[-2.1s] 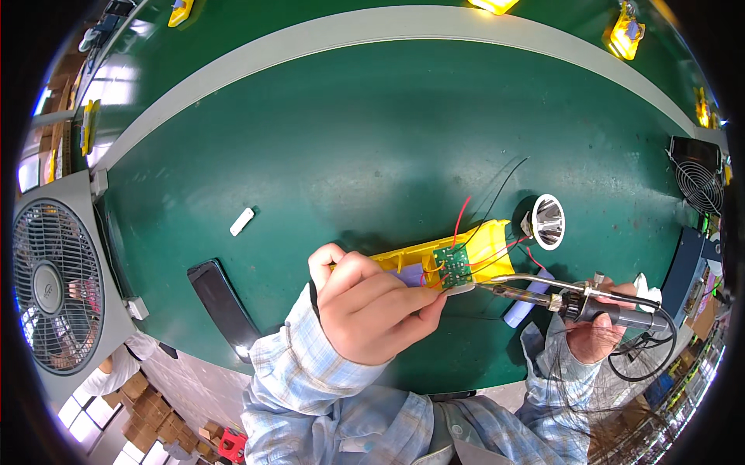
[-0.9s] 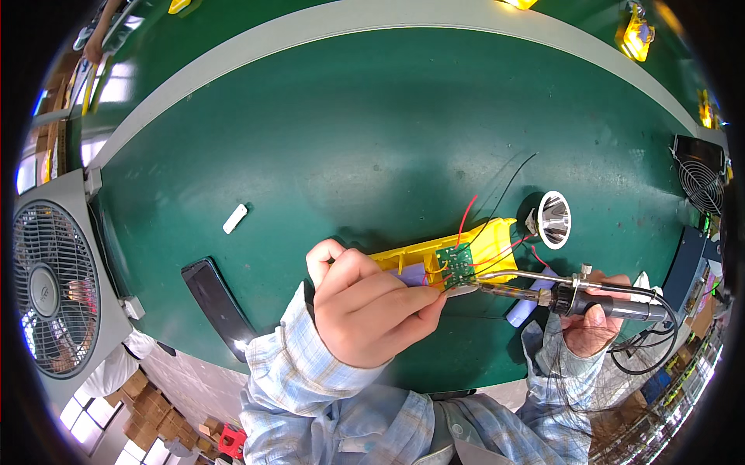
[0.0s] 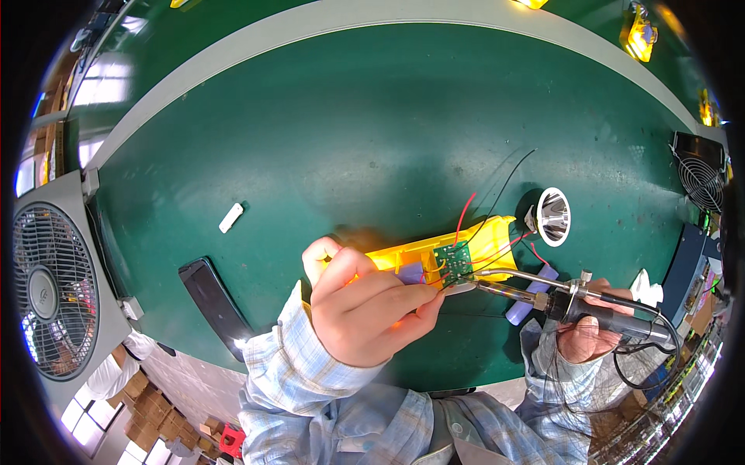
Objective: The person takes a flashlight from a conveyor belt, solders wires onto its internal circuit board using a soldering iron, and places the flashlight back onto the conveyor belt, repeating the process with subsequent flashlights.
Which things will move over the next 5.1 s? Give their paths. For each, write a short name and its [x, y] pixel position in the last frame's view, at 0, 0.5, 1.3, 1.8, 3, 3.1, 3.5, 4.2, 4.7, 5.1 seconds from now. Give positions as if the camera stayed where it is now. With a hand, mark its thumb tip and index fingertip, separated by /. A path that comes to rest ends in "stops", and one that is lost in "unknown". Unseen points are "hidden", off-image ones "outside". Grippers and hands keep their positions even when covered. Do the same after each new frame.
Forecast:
soldering iron with solder feeder: [575, 309] [576, 309] [575, 312] [603, 307] [626, 270] [627, 271] [628, 280] [610, 325] [601, 312] [603, 314]
yellow flashlight with exposed circuit board: [423, 260] [423, 260] [422, 261] [429, 261] outside stops
yellow flashlight with exposed circuit board: [179, 2] [179, 2] [179, 2] [179, 2] outside outside outside [448, 288] [442, 271] [446, 266]
right hand: [579, 321]/[599, 292] [577, 321]/[595, 293] [582, 324]/[601, 301] [624, 319]/[621, 289] [640, 277]/[633, 264] [639, 275]/[632, 263] [642, 285]/[634, 269] [616, 343]/[616, 305] [620, 331]/[610, 304] [619, 331]/[614, 300]

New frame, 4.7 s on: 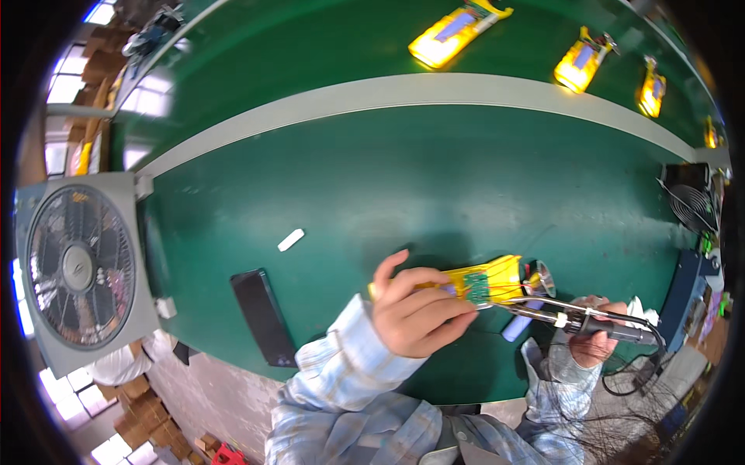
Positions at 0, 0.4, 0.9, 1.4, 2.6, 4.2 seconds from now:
soldering iron with solder feeder: [585, 324] [585, 324] [571, 319] [568, 318] stops
left hand: [464, 313]/[466, 307] [461, 314]/[463, 303] [461, 310]/[463, 298] [462, 309]/[462, 293] [454, 302]/[460, 297] [453, 299]/[459, 295]
right hand: [602, 337]/[595, 319] [598, 335]/[596, 314] [583, 331]/[586, 314] [579, 331]/[582, 312] [581, 326]/[586, 311] [573, 327]/[582, 304]

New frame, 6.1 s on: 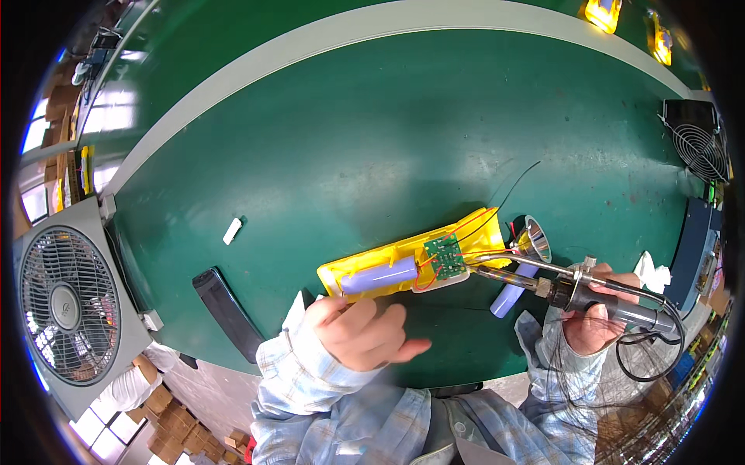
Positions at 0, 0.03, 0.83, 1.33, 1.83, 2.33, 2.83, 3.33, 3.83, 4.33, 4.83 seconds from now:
soldering iron with solder feeder: [576, 295] [577, 296] [574, 295] [575, 298] [588, 299] [581, 298] [578, 300] [575, 302] [570, 304] [574, 320] [574, 313]
yellow flashlight with exposed circuit board: [412, 262] [412, 262] [414, 261] [422, 258] [427, 258] stops
left hand: [423, 341]/[387, 332] [418, 348]/[382, 337] [415, 298]/[404, 293] [419, 304]/[414, 297] [421, 291]/[420, 287] [414, 293]/[416, 292] [414, 292]/[416, 291] [420, 292]/[419, 289] stops

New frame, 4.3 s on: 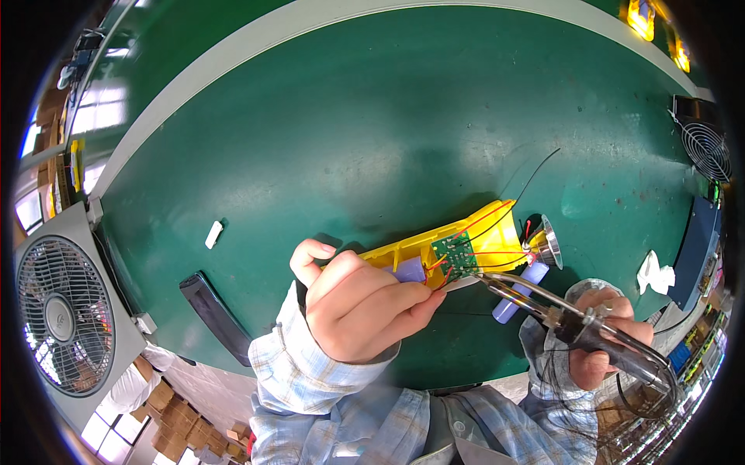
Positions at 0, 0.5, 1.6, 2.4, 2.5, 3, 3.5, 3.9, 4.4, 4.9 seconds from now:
soldering iron with solder feeder: [582, 331] [582, 323] [606, 320] [586, 306] [586, 302] [585, 308] [597, 305] [600, 300] [592, 297] [588, 295]
left hand: [418, 296]/[413, 294] [417, 294]/[412, 292] [424, 288]/[421, 288] [423, 283]/[418, 286] [423, 282]/[418, 284] [424, 282]/[416, 286] [424, 281]/[416, 286] [426, 286]/[419, 287] stops
right hand: [586, 375]/[608, 328] [585, 374]/[602, 322] [621, 332]/[624, 309] [596, 327]/[609, 288] [596, 322]/[604, 285] [598, 335]/[610, 289] [616, 321]/[629, 295] [614, 316]/[632, 288] [613, 311]/[623, 279] [611, 312]/[615, 274]

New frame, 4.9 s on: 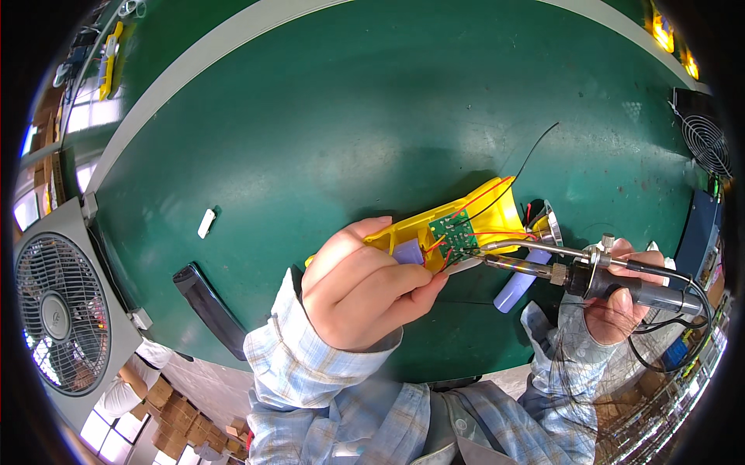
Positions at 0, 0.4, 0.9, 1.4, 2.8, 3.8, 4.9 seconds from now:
soldering iron with solder feeder: [595, 282] [592, 296] [585, 327] [596, 335] [651, 257] [643, 233] [644, 275]
yellow flashlight with exposed circuit board: [420, 236] [418, 236] [419, 237] [422, 234] outside stops
yellow flashlight with exposed circuit board: [109, 60] [109, 60] [109, 60] [109, 60] [109, 60] [103, 44] [415, 236]
right hand: [619, 300]/[621, 261] [613, 323]/[618, 284] [582, 380]/[606, 317] [582, 389]/[615, 333] [656, 259]/[650, 245] [633, 234]/[634, 225] [647, 280]/[649, 255]

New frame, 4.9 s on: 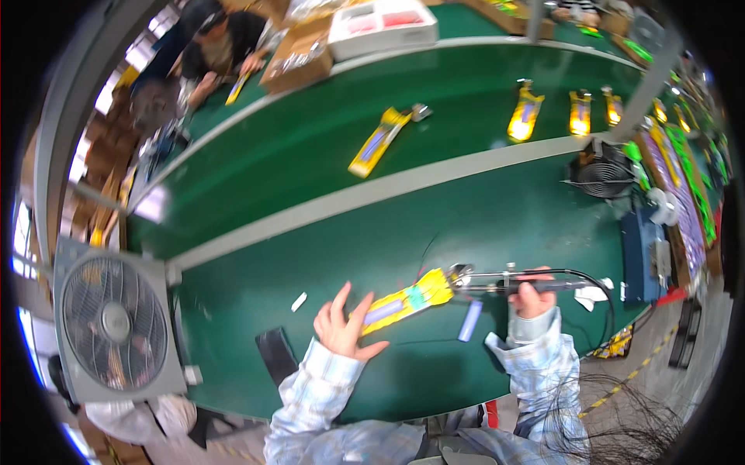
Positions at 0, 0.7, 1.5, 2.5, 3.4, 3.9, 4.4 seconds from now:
soldering iron with solder feeder: [526, 286] [500, 302] [498, 312] [486, 327] [484, 323] [486, 321] [489, 320]
yellow flashlight with exposed circuit board: [405, 302] [401, 310] [407, 314] stops
left hand: [383, 337]/[373, 303] [406, 318]/[406, 313] [409, 335]/[407, 332] [406, 335]/[405, 332] unknown
right hand: [525, 286]/[527, 276] [505, 301]/[509, 290] [505, 311]/[515, 299] [489, 333]/[500, 320] [484, 328]/[499, 314] [487, 319]/[505, 309] [492, 317]/[504, 308]

